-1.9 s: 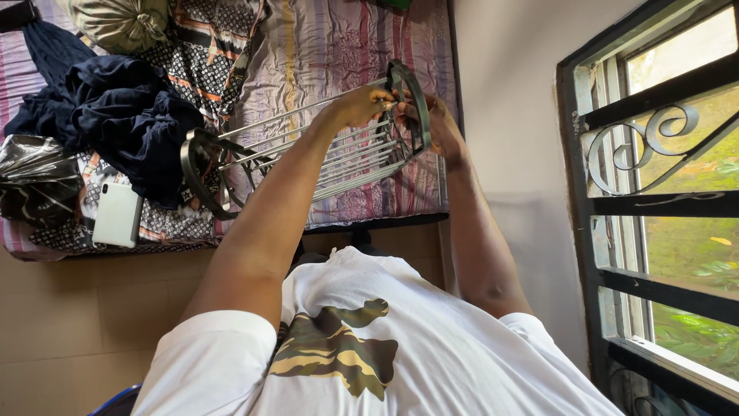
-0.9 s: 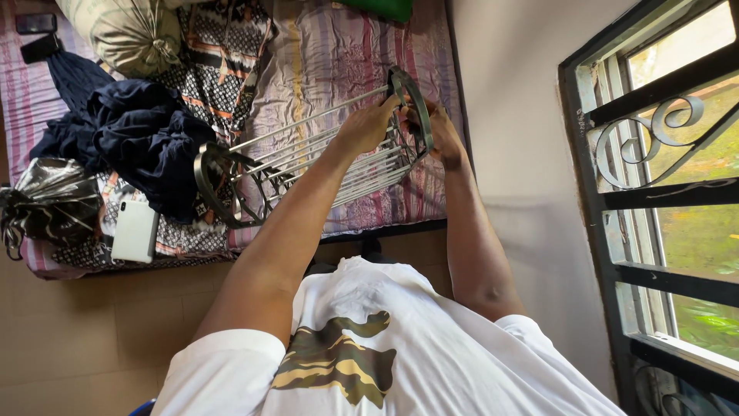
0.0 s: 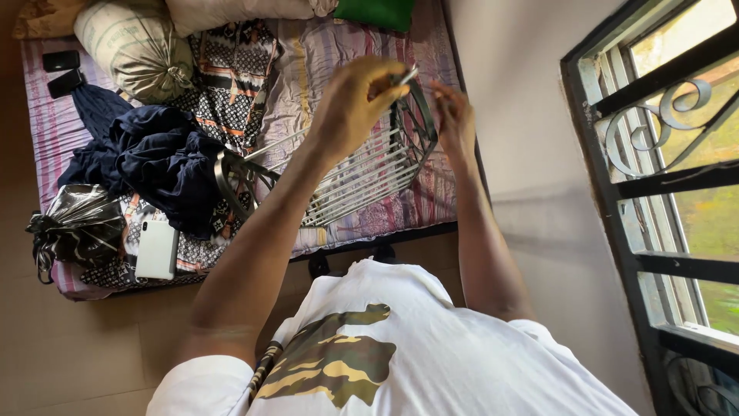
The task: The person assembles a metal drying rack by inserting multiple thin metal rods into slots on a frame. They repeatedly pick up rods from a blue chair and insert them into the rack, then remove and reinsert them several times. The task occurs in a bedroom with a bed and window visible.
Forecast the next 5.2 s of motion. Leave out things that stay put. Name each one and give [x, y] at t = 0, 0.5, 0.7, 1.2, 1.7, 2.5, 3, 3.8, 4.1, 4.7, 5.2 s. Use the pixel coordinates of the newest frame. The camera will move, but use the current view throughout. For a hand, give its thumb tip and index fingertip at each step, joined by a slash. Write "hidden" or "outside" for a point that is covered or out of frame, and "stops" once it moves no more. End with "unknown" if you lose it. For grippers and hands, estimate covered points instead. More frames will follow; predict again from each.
thin metal rod: [327, 117] [460, 86] [496, 106] [453, 144] [449, 145] hidden hidden hidden hidden hidden hidden
left hand: [401, 92]/[404, 79] [420, 17]/[415, 3] [499, 122]/[485, 78] [469, 191]/[471, 171] [453, 185]/[454, 168] [460, 200]/[466, 186] [243, 193]/[236, 187] [243, 176]/[242, 160] [246, 179]/[247, 168] [241, 187]/[241, 173] [235, 184]/[239, 168]
right hand: [434, 90]/[429, 80] [487, 140]/[468, 126] [499, 138]/[491, 128] [460, 170]/[460, 164] [451, 171]/[455, 174] [469, 157]/[467, 151] [283, 166]/[280, 165] [254, 156]/[258, 161] [257, 159]/[261, 166] [252, 162]/[248, 171] [269, 161]/[261, 169]

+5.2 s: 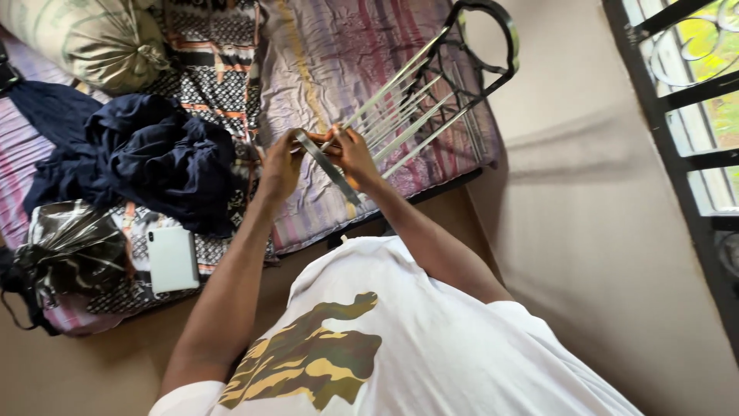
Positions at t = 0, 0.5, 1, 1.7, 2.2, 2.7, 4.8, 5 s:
metal rack with black side frames: [404, 119] [400, 114] [384, 123] [381, 130] [388, 134] [380, 134] [355, 144] [355, 144]
thin metal rod: [393, 83] [380, 89] [367, 94] [367, 96] [382, 105] [367, 99] [554, 85] [506, 106]
left hand: [304, 158]/[308, 139] [304, 91]/[304, 67] [446, 40]/[442, 28] [446, 33]/[449, 34] [450, 42]/[453, 39] [447, 43]/[446, 42] unknown
right hand: [339, 127]/[329, 137] [369, 135]/[359, 134] outside [465, 42]/[454, 27] [479, 39]/[466, 25] [475, 42]/[468, 34] [573, 97]/[550, 100] [521, 124]/[513, 119]

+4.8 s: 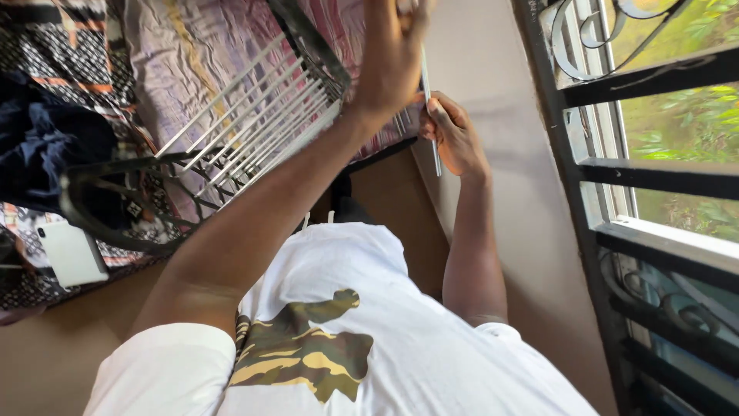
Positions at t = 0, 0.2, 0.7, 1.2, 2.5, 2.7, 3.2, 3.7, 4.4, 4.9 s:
thin metal rod: [425, 75] [410, 77] [376, 58] hidden hidden hidden hidden hidden hidden hidden
bundle of thin metal rods: [387, 98] [387, 98] [387, 98] [388, 58] outside outside outside outside [244, 341] [312, 375]
right hand: [429, 104]/[410, 102] [417, 108]/[411, 100] [384, 88]/[384, 76] [384, 90]/[398, 79] [238, 279]/[251, 281] [167, 332]/[178, 334] [152, 309]/[184, 327] [277, 295]/[297, 299] [341, 283]/[354, 290] [378, 321]/[389, 325]

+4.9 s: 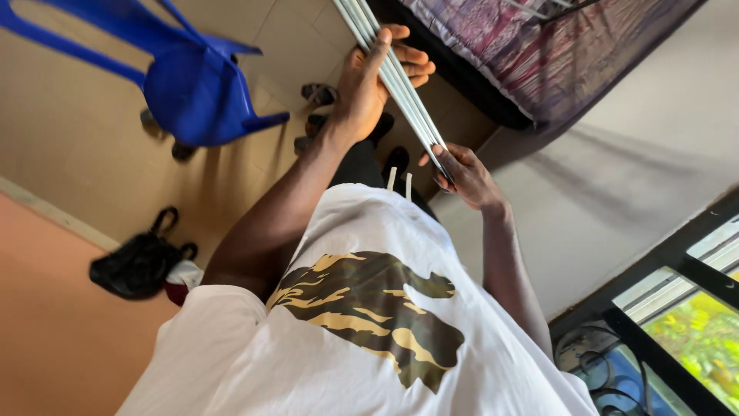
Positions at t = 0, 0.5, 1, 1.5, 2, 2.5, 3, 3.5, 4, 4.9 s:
bundle of thin metal rods: [390, 72] [356, 148] [387, 175] [409, 181] [416, 186] [413, 183] [412, 183] [410, 182] [400, 158] [302, 176]
left hand: [380, 37]/[406, 33] [336, 127]/[343, 95] [291, 121]/[289, 84] [339, 119]/[333, 88] [360, 123]/[352, 84] [357, 122]/[347, 85] [353, 121]/[344, 84] [335, 124]/[328, 92] [369, 131]/[376, 108] [299, 178]/[317, 160]
right hand: [436, 146]/[423, 167] [420, 211]/[417, 221] [451, 212]/[441, 225] [463, 221]/[442, 221] [454, 234]/[440, 235] [453, 228]/[438, 229] [448, 224]/[437, 231] [451, 219]/[442, 225] [437, 200]/[433, 211] [343, 217]/[341, 218]

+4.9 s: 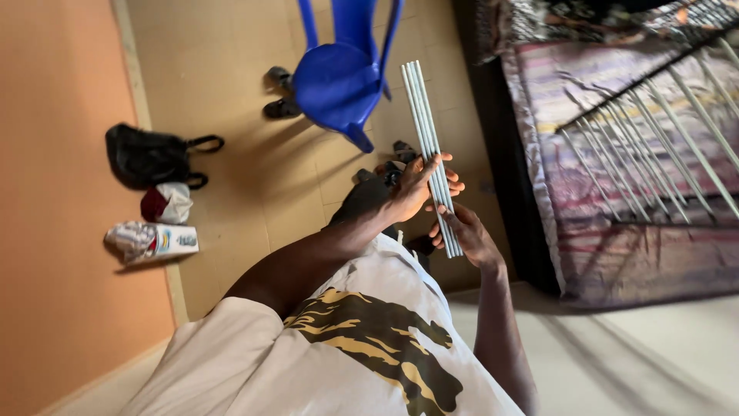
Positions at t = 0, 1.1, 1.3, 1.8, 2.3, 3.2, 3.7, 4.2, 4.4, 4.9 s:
bundle of thin metal rods: [432, 158] [297, 51] [306, 65] [329, 73] [332, 80] [338, 82] stops
left hand: [435, 155]/[448, 158] [310, 67]/[317, 74] [319, 73]/[324, 80] [336, 82]/[339, 89] [340, 90]/[340, 100] [315, 91]/[318, 93] [307, 121]/[311, 122] [308, 146]/[312, 145] [313, 153]/[318, 151] [324, 154]/[328, 152]
right hand: [443, 207]/[429, 212] [314, 89]/[323, 99] [319, 82]/[335, 71] [331, 88]/[343, 82] [335, 94]/[346, 88] [319, 89]/[334, 83] [327, 156]/[342, 157] [329, 181]/[344, 184] [333, 188]/[346, 190] [339, 177]/[353, 179]

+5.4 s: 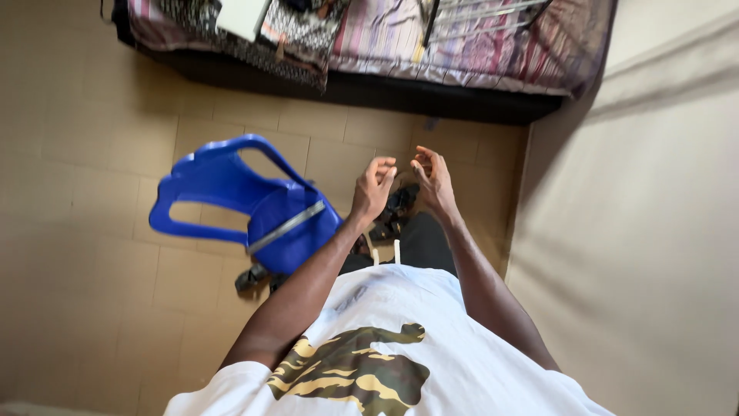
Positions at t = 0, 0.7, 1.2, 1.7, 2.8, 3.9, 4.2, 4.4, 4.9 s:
metal rack with black side frames: [485, 17] [485, 17] [485, 17] [485, 17] [520, 3] [486, 34] [489, 22] [484, 25] [490, 28]
left hand: [392, 170]/[390, 162] outside outside outside outside outside outside outside outside
right hand: [414, 163]/[420, 149] outside outside outside outside outside outside outside outside

